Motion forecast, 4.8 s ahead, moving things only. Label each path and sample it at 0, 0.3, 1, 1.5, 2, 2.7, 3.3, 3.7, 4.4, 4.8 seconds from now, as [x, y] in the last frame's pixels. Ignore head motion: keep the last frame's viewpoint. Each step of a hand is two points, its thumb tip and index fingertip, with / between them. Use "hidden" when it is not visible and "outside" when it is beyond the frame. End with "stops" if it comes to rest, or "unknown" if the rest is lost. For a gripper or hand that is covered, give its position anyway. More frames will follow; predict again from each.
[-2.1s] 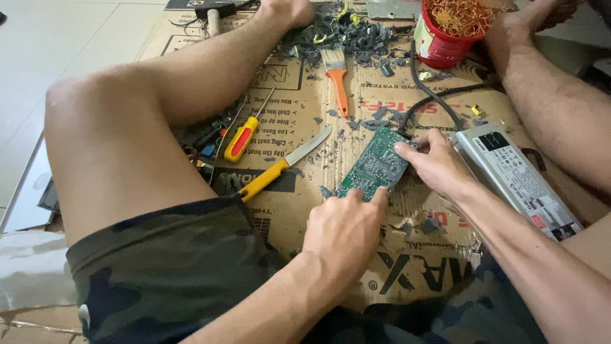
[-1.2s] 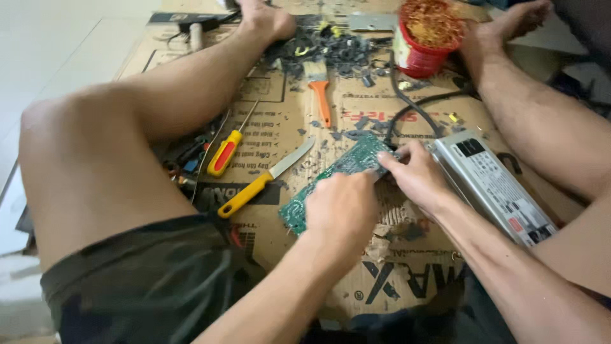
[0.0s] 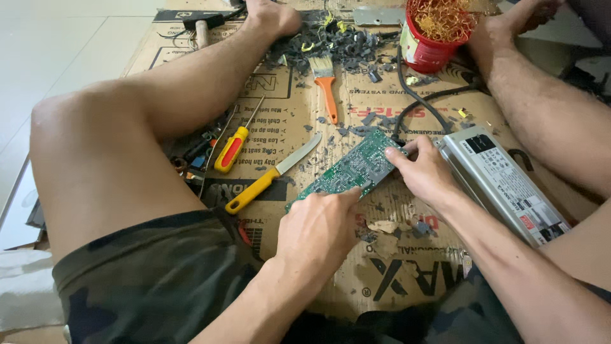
green circuit board: [345, 176] [344, 174] [344, 173] [344, 168] [345, 169] [345, 168] [344, 171] [343, 169] [349, 169] [360, 198]
small metal scraping tool: hidden hidden hidden hidden hidden hidden [328, 177] [341, 179] [342, 183] hidden
left hand: [345, 212]/[362, 199] [343, 212]/[356, 206] [344, 217]/[361, 201] [342, 212]/[359, 193] [354, 202]/[373, 195] [359, 187]/[374, 182] [333, 181]/[339, 173] [339, 192]/[347, 185] [338, 196]/[345, 199] [348, 200]/[356, 194]
right hand: [387, 154]/[405, 156] [388, 155]/[406, 157] [384, 154]/[406, 155] [387, 153]/[407, 154] [387, 152]/[407, 152] [387, 151]/[407, 152] [384, 165]/[392, 148] [393, 156]/[396, 152] [378, 159]/[394, 142] [371, 153]/[368, 131]

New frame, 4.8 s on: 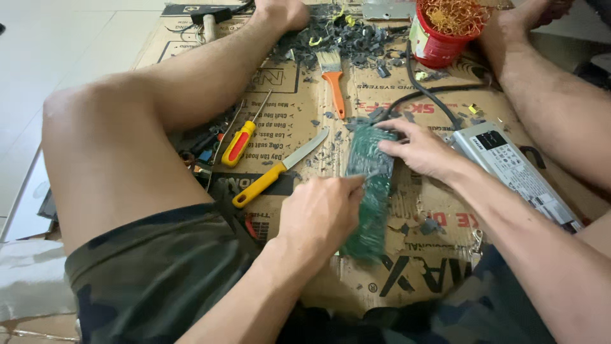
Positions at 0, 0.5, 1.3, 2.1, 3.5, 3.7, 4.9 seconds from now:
green circuit board: [368, 193] [371, 196] [369, 195] [358, 192] [351, 187] [351, 188] [349, 184]
left hand: [356, 194]/[364, 188] [353, 199]/[367, 191] [353, 202]/[358, 203] [359, 199]/[366, 190] [343, 214]/[353, 186] [353, 202]/[361, 182] [350, 202]/[357, 177]
right hand: [379, 148]/[376, 126] [376, 150]/[382, 132] [374, 146]/[383, 138] [374, 154]/[388, 141] [374, 154]/[389, 143] [377, 151]/[391, 140] [374, 150]/[391, 138]

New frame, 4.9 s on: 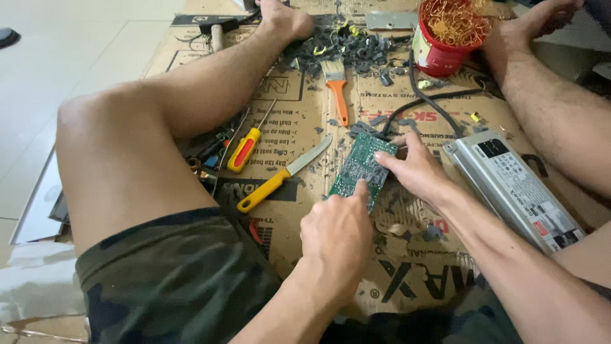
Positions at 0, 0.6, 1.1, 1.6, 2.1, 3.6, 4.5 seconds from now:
green circuit board: [352, 191] [348, 190] [345, 186] [345, 184] [345, 184] [343, 170] [342, 167]
left hand: [353, 210]/[360, 185] [347, 213]/[359, 192] [345, 224]/[362, 191] [351, 219]/[360, 187] [345, 218]/[361, 184] [329, 190]/[333, 182] [347, 219]/[355, 216]
right hand: [377, 158]/[395, 146] [378, 158]/[397, 148] [382, 152]/[399, 146] [383, 150]/[399, 148] [383, 150]/[400, 145] [382, 166]/[407, 169] [371, 197]/[389, 157]

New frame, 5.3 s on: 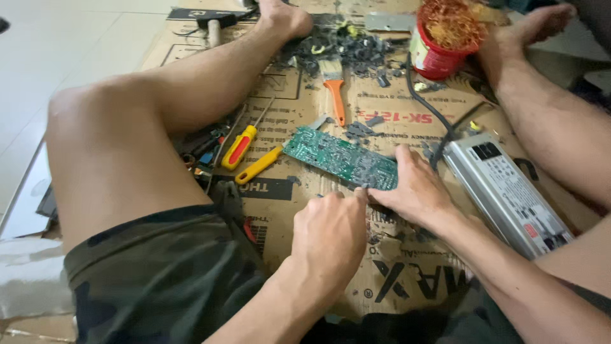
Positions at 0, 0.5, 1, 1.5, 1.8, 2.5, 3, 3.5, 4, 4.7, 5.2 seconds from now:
green circuit board: [341, 159] [345, 155] [345, 152] [334, 171] [333, 176] [333, 172] [335, 166] [341, 162] stops
left hand: [352, 210]/[362, 197] [365, 200]/[370, 194] [351, 184]/[351, 190] [344, 191]/[356, 188] [347, 212]/[348, 215] [353, 210]/[340, 221] [342, 221]/[355, 195] [336, 197]/[344, 191] [347, 213]/[360, 218] [358, 214]/[364, 203] [338, 202]/[351, 202]
right hand: [365, 194]/[390, 165] [363, 192]/[392, 162] [359, 189]/[393, 162] [361, 211]/[377, 166] [364, 203]/[373, 160] [369, 205]/[371, 163] [363, 199]/[379, 161] [371, 176]/[381, 165] [370, 198]/[388, 158] stops

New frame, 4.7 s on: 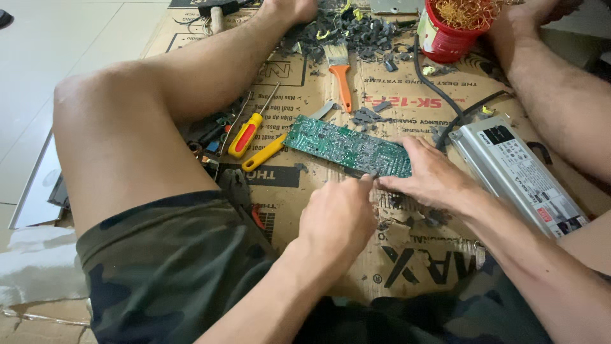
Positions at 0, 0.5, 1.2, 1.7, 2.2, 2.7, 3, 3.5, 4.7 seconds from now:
small metal scraping tool: [374, 177] [369, 177] [373, 171] [360, 177] [367, 177] hidden hidden hidden [347, 149]
left hand: [367, 200]/[372, 190] [346, 188]/[359, 189] [368, 181]/[370, 172] [357, 188]/[360, 180] [355, 198]/[364, 188] [369, 189]/[371, 192] [369, 188]/[371, 193] [376, 177]/[368, 190] [321, 154]/[330, 167]
right hand: [377, 184]/[392, 146] [377, 184]/[393, 145] [377, 185]/[394, 147] [374, 167]/[389, 144] [382, 160]/[391, 144] [382, 186]/[393, 143] [388, 182]/[388, 143] [385, 177]/[388, 143] [376, 183]/[394, 140]

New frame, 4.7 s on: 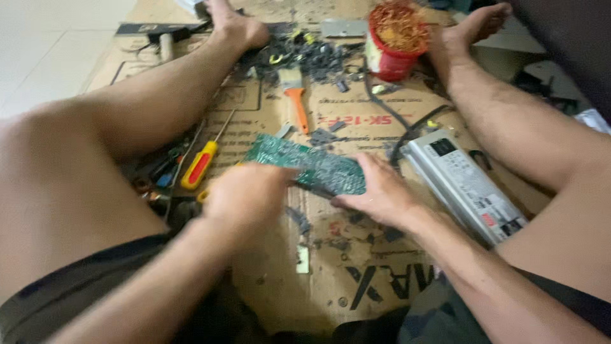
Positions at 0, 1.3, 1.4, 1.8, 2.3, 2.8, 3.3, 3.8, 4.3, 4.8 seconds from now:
small metal scraping tool: [298, 174] hidden hidden [278, 163] [274, 162] [270, 161] [266, 160] [263, 160] [272, 175] [278, 168]
left hand: [271, 182]/[283, 193] [318, 208]/[326, 215] [287, 195]/[290, 203] [262, 184]/[261, 191] [337, 186]/[334, 192] [316, 186]/[315, 191] [249, 174]/[255, 179] [250, 177]/[255, 183] [254, 197]/[269, 181] [259, 182]/[265, 193]
right hand: [333, 203]/[347, 159] [329, 211]/[344, 163] [340, 213]/[347, 170] [337, 209]/[345, 162] [332, 208]/[344, 160] [336, 204]/[363, 165] [340, 209]/[360, 167] [338, 205]/[360, 164] [336, 202]/[349, 155] [336, 207]/[352, 162]

